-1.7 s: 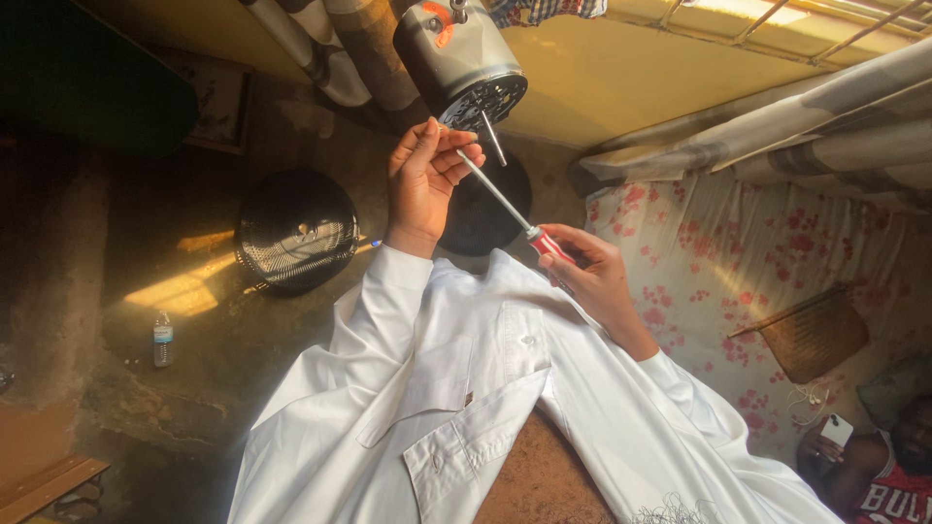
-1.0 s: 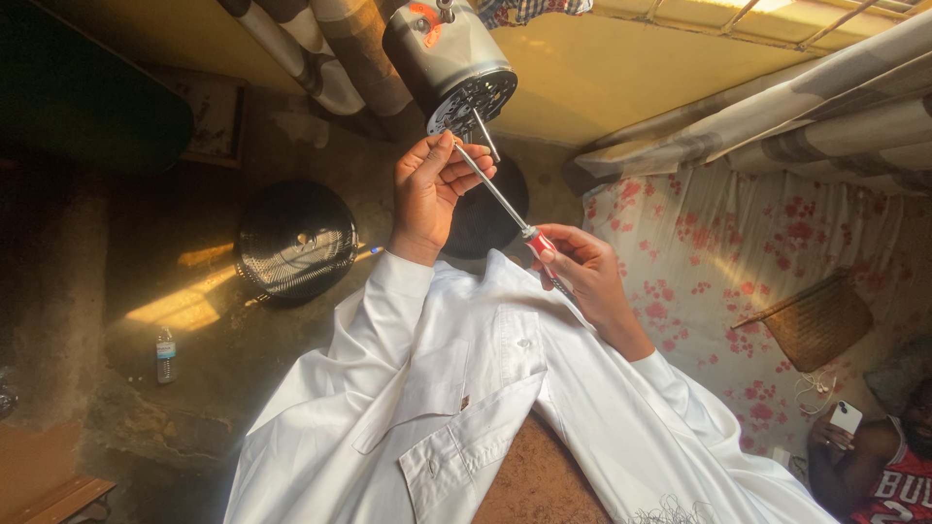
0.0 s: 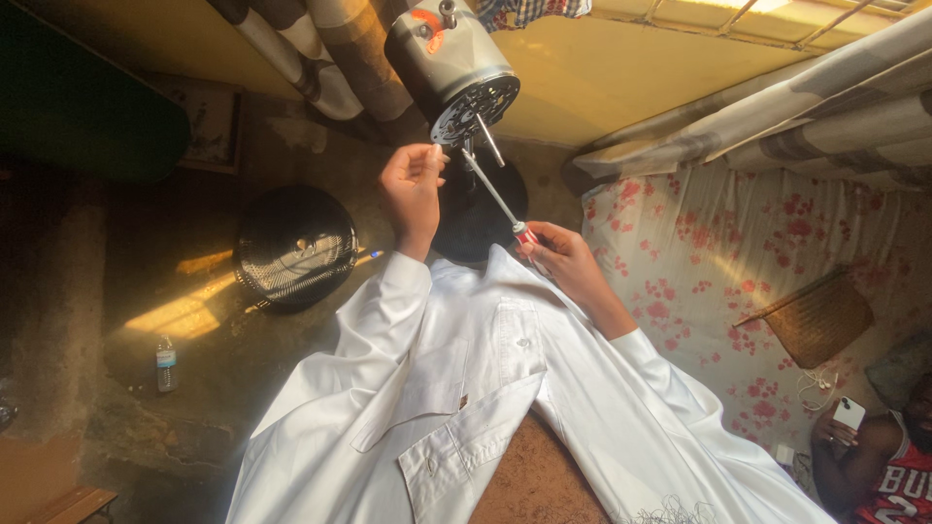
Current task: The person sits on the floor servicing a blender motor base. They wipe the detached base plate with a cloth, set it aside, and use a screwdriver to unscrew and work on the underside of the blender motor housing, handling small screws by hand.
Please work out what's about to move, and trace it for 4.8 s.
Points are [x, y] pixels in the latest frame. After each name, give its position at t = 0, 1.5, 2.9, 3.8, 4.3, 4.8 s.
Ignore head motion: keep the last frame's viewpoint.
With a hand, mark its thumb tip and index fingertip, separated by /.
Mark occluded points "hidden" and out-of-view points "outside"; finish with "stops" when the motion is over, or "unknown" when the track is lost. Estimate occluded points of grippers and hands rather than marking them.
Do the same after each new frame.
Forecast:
red-handled screwdriver: [517, 226] [520, 209] [504, 212] [508, 194] stops
left hand: [440, 146]/[438, 147] [451, 133]/[442, 120] [476, 191]/[499, 192] [486, 160]/[508, 163] stops
right hand: [526, 246]/[518, 231] [525, 225]/[516, 220] [521, 212]/[497, 228] [516, 209]/[509, 209] [517, 205]/[506, 212] [509, 219]/[505, 220]

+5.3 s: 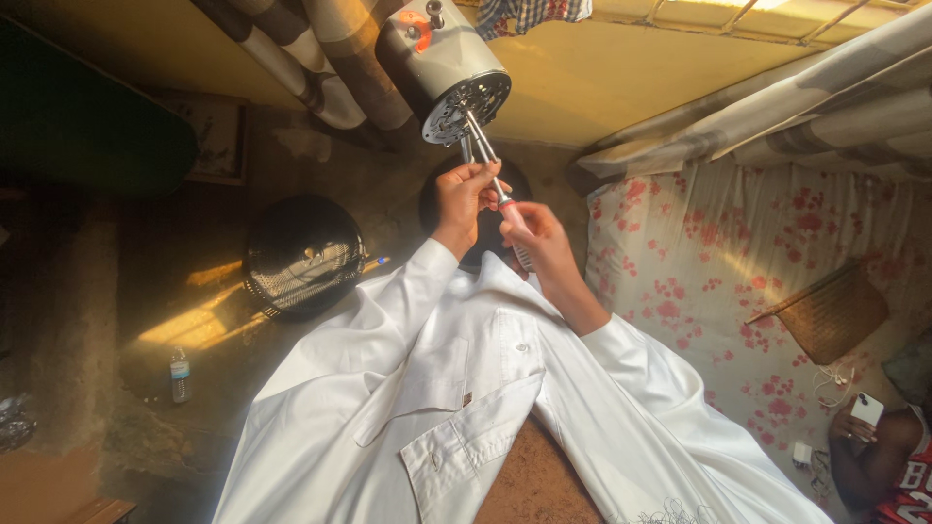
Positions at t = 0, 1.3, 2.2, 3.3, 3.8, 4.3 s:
red-handled screwdriver: [504, 201] [508, 210] [511, 207] [511, 216] [518, 217] [523, 225]
left hand: [494, 162]/[501, 172] [495, 168]/[499, 174] [488, 141]/[496, 159] [489, 147]/[496, 155] [471, 161]/[477, 149] [473, 157]/[483, 138]
right hand: [512, 222]/[513, 215] [509, 236]/[523, 225] [515, 226]/[518, 212] [520, 237]/[517, 244] [539, 225]/[522, 238] [546, 231]/[520, 248]

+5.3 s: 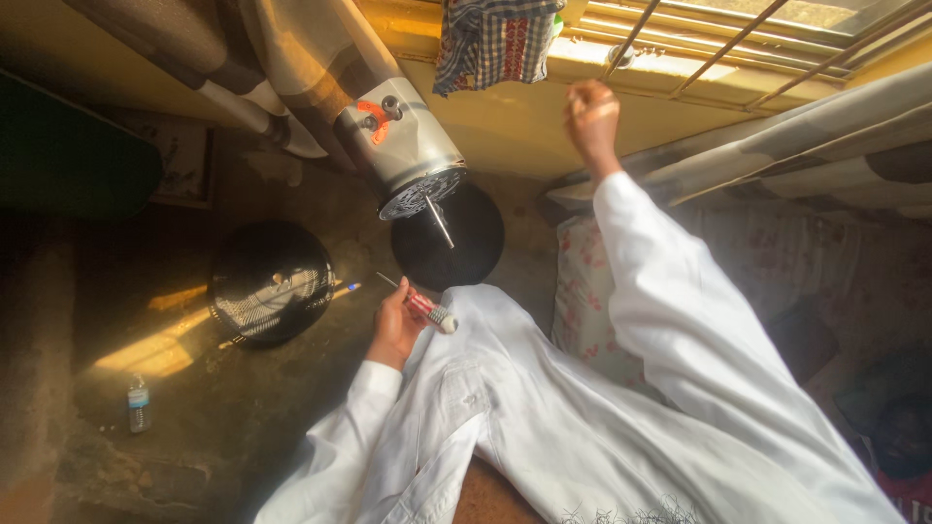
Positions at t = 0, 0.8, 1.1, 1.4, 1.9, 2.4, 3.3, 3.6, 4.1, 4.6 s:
red-handled screwdriver: [415, 300] [409, 324] [413, 326] [418, 321] [431, 329] [428, 297] [411, 292] [389, 281] [460, 290] [478, 288]
left hand: [403, 282]/[411, 294] [394, 306]/[403, 316] [399, 307]/[408, 320] [408, 301]/[417, 317] [420, 307]/[427, 323] [431, 269]/[443, 280] [424, 265]/[429, 270] [404, 251]/[409, 247] [342, 212]/[354, 205] [385, 218]/[400, 212]
right hand: [570, 87]/[564, 91] [586, 21]/[582, 25] [585, 25]/[584, 24] [581, 23]/[578, 27] [582, 24]/[589, 27] [466, 275]/[465, 274] [435, 279]/[451, 274] [418, 305]/[409, 274] [491, 320]/[476, 298] [510, 317]/[493, 297]

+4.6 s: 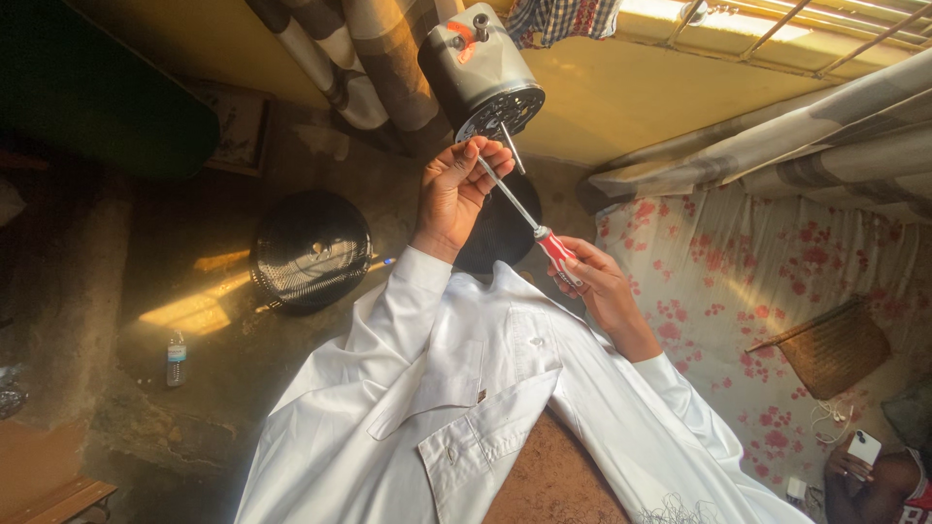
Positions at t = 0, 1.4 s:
left hand: [468, 148]/[482, 145] [460, 141]/[453, 136]
right hand: [571, 260]/[553, 244] [534, 255]/[527, 244]

